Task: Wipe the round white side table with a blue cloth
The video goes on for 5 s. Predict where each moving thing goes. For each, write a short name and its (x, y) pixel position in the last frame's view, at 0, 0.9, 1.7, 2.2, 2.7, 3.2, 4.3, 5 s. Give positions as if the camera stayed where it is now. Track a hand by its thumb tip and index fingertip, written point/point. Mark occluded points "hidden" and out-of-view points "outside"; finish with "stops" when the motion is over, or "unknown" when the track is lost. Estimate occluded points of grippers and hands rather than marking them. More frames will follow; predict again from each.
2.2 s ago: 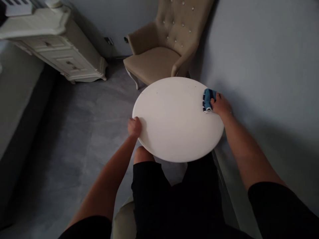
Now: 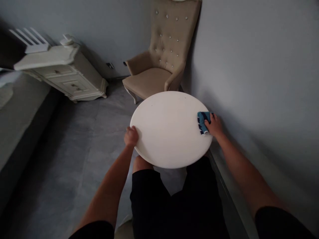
folded blue cloth: (204, 122) (202, 147) (192, 101) (191, 151) (190, 109) (189, 109) (184, 97) (178, 153)
right hand: (205, 120)/(210, 113) (194, 147)/(193, 137) (181, 98)/(186, 93) (179, 152)/(181, 140) (180, 107)/(183, 101) (178, 107)/(182, 101) (174, 95)/(179, 90) (165, 158)/(164, 145)

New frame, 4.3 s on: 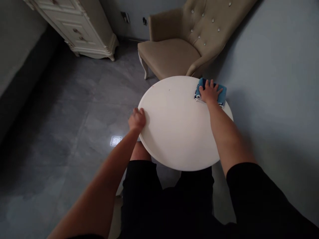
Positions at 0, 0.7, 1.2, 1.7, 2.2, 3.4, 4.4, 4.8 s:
folded blue cloth: (211, 92) (188, 158) (204, 90) (199, 110) (187, 140) (182, 158) (190, 109) (178, 155)
right hand: (200, 86)/(207, 80) (171, 159)/(174, 144) (194, 84)/(200, 77) (186, 106)/(192, 98) (173, 140)/(177, 127) (165, 160)/(168, 142) (177, 106)/(183, 97) (167, 157)/(167, 143)

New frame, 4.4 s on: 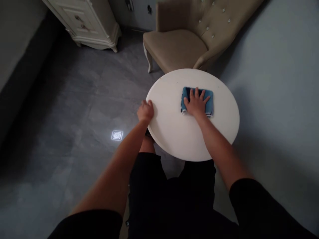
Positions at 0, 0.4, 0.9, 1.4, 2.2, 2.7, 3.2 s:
folded blue cloth: (197, 102) (185, 146) (190, 77) (182, 107) (184, 77) (175, 102) (166, 112)
right hand: (185, 98)/(191, 90) (175, 147)/(174, 134) (180, 73)/(184, 66) (170, 107)/(173, 95) (174, 73)/(179, 68) (162, 101)/(166, 91) (154, 112)/(156, 101)

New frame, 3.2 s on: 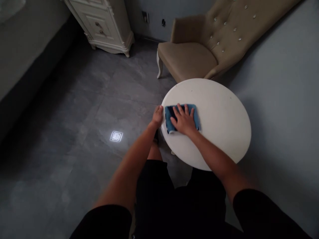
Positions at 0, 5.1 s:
folded blue cloth: (182, 118) (189, 147)
right hand: (171, 117)/(173, 106) (176, 149)/(176, 137)

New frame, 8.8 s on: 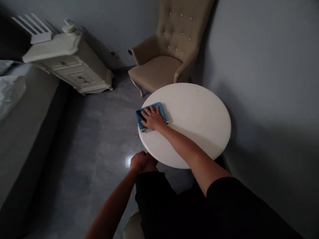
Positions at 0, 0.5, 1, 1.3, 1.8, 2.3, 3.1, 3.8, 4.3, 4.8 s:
folded blue cloth: (152, 117) (150, 111) (149, 105) (167, 94) (199, 88) (155, 98) (218, 144) (207, 92) (206, 108) (205, 140)

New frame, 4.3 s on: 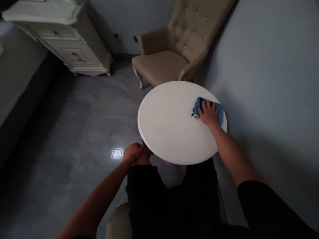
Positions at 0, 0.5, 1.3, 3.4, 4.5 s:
folded blue cloth: (208, 110) (203, 140) (204, 94) (153, 137) (206, 93)
right hand: (199, 109)/(203, 102) (193, 140)/(195, 129) (196, 91)/(201, 86) (145, 147)/(140, 135) (197, 88)/(204, 84)

